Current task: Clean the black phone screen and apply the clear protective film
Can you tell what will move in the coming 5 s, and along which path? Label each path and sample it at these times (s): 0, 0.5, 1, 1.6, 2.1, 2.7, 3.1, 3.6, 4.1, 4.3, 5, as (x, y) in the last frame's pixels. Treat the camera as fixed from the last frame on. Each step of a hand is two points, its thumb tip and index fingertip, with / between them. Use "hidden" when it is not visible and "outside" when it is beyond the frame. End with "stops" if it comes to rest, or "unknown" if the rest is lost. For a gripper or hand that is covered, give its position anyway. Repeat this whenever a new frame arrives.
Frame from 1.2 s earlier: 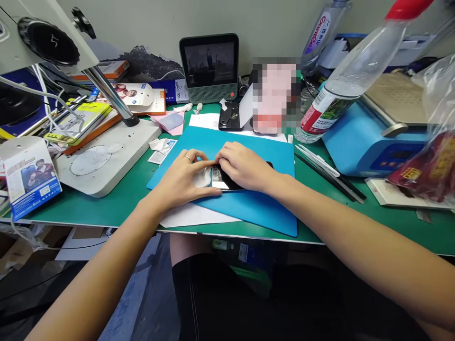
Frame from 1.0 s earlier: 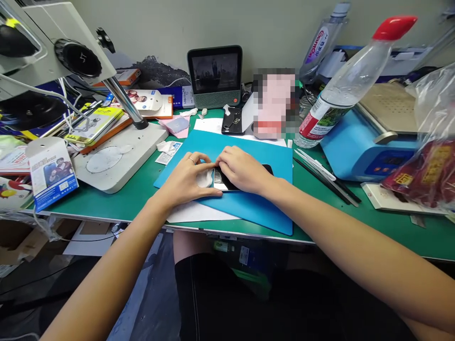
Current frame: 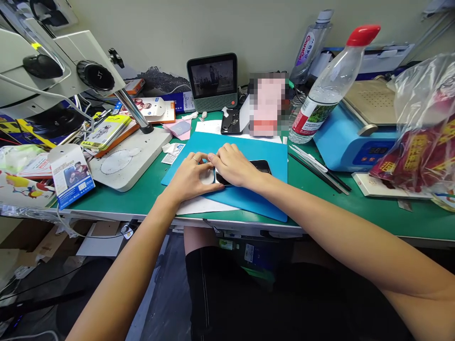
white cleaning wipe: (207, 177) (207, 178) (208, 178) (210, 176) (212, 175) (212, 173) (212, 173) (217, 165) (238, 169) (229, 169) (224, 168)
clear screen protector: (243, 172) (244, 172) (243, 172) (243, 171) (243, 172) (240, 158) (241, 150) (242, 154) stops
left hand: (225, 185)/(218, 171) (225, 185)/(217, 170) (225, 184)/(220, 166) (225, 184)/(221, 165) (224, 182)/(220, 166) (218, 156)/(214, 163) (220, 154)/(219, 150) (214, 172)/(213, 175) (242, 190)/(236, 173) (240, 192)/(231, 172) (250, 194)/(240, 169)
right hand: (208, 153)/(215, 163) (207, 154)/(215, 163) (207, 146)/(216, 162) (265, 187)/(251, 155) (266, 187)/(251, 158) (267, 151)/(256, 158) (269, 142)/(258, 143) (273, 146)/(260, 140) (276, 143)/(261, 140) (277, 143)/(261, 141) (278, 140)/(263, 142)

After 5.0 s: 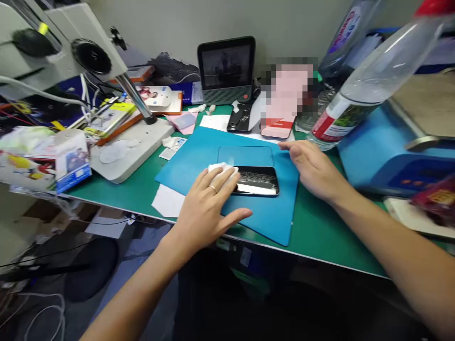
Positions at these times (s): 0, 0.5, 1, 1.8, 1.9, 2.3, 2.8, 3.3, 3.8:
white cleaning wipe: (221, 174) (277, 183) (235, 184) (247, 182) (272, 184) (238, 188) (270, 178) (231, 181) (283, 182)
left hand: (252, 207)/(244, 175) (313, 222)/(294, 183) (253, 203)/(239, 178) (268, 206)/(252, 175) (298, 213)/(277, 179) (254, 211)/(241, 180) (293, 209)/(275, 175) (245, 204)/(230, 174) (319, 216)/(279, 173)
right hand: (295, 146)/(276, 146) (299, 148)/(277, 148) (305, 144)/(289, 133) (299, 147)/(282, 137) (300, 148)/(281, 137) (305, 143)/(286, 134) (314, 141)/(296, 125) (328, 138)/(294, 132) (333, 138)/(284, 141)

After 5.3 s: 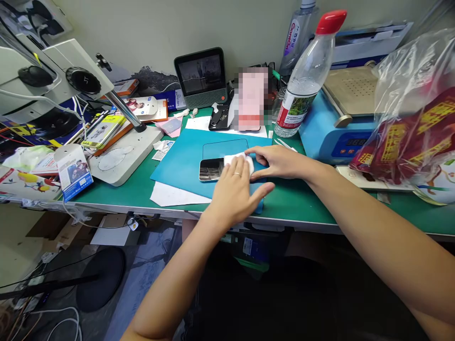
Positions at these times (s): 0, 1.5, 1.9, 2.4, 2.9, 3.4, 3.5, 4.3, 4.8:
white cleaning wipe: (240, 165) (206, 181) (244, 165) (203, 170) (244, 165) (204, 172) (216, 175) (200, 169) (239, 171)
left hand: (269, 183)/(244, 159) (237, 202)/(219, 177) (273, 187)/(256, 163) (222, 185)/(212, 165) (272, 185)/(255, 161) (223, 192)/(212, 169) (241, 197)/(225, 170) (216, 181)/(208, 164) (255, 186)/(249, 168)
right hand: (247, 178)/(242, 155) (246, 180)/(241, 156) (248, 179)/(241, 155) (247, 179)/(240, 152) (249, 181)/(241, 141) (247, 181)/(243, 158) (246, 180)/(243, 157) (247, 177)/(240, 147) (249, 180)/(242, 159)

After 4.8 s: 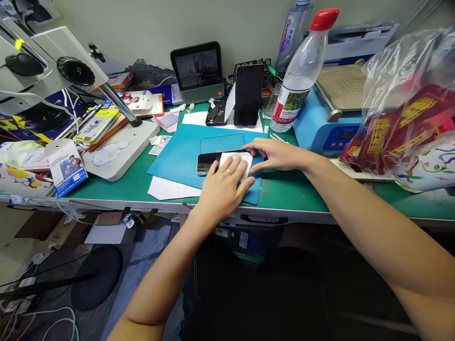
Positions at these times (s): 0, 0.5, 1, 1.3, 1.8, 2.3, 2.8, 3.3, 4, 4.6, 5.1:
white cleaning wipe: (237, 164) (206, 168) (231, 168) (233, 167) (236, 168) (234, 167) (213, 167) (228, 155) (173, 151) stops
left hand: (252, 178)/(246, 162) (233, 184)/(216, 162) (255, 189)/(243, 164) (257, 189)/(246, 164) (248, 185)/(246, 167) (244, 184)/(246, 168) (226, 180)/(227, 165) (246, 170)/(239, 151) (182, 157)/(189, 156) (200, 128)/(203, 131) (202, 133)/(207, 145)
right hand: (247, 172)/(239, 153) (246, 171)/(239, 152) (247, 168)/(239, 152) (247, 167)/(238, 153) (247, 166)/(239, 152) (247, 166)/(238, 152) (247, 164)/(239, 151) (249, 166)/(240, 151) (249, 147)/(243, 129) (243, 148)/(228, 121) (241, 131)/(238, 132)

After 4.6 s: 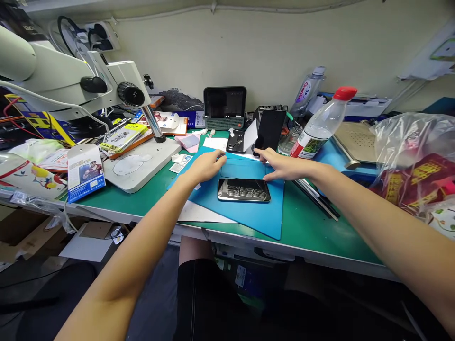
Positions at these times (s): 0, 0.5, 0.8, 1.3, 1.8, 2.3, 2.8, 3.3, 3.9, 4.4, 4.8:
clear screen protector: (243, 170) (245, 170) (245, 170) (245, 179) (246, 183) (244, 184) (243, 186) stops
left hand: (224, 156)/(224, 158) (230, 162)/(229, 172) (227, 163)/(229, 167) (236, 188)/(237, 174) (238, 182)/(238, 175) (236, 191)/(238, 174) (233, 199)/(235, 172) (232, 199)/(234, 175) stops
right hand: (262, 179)/(248, 152) (266, 165)/(259, 165) (269, 172)/(260, 173) (269, 186)/(259, 183) (263, 180)/(255, 173) (260, 194)/(252, 171) (262, 201)/(252, 172) (262, 205)/(250, 173) stops

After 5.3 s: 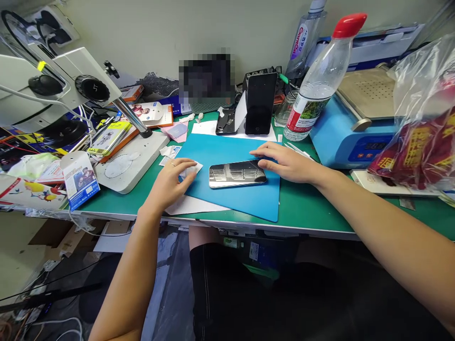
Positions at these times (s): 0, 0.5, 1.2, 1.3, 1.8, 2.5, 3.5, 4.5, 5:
white cleaning wipe: (191, 170) (237, 164) (264, 165) (255, 165) (212, 170) (256, 162) (226, 169) stops
left hand: (198, 171)/(201, 165) (235, 168)/(241, 169) (254, 165)/(264, 168) (248, 166)/(257, 167) (212, 171)/(216, 171) (247, 163)/(253, 165) (230, 175)/(234, 170) (236, 190)/(233, 171) (231, 190)/(233, 175)
right hand: (257, 163)/(245, 156) (266, 153)/(248, 156) (275, 148)/(250, 155) (273, 149)/(250, 154) (258, 181)/(246, 152) (260, 188)/(244, 153) stops

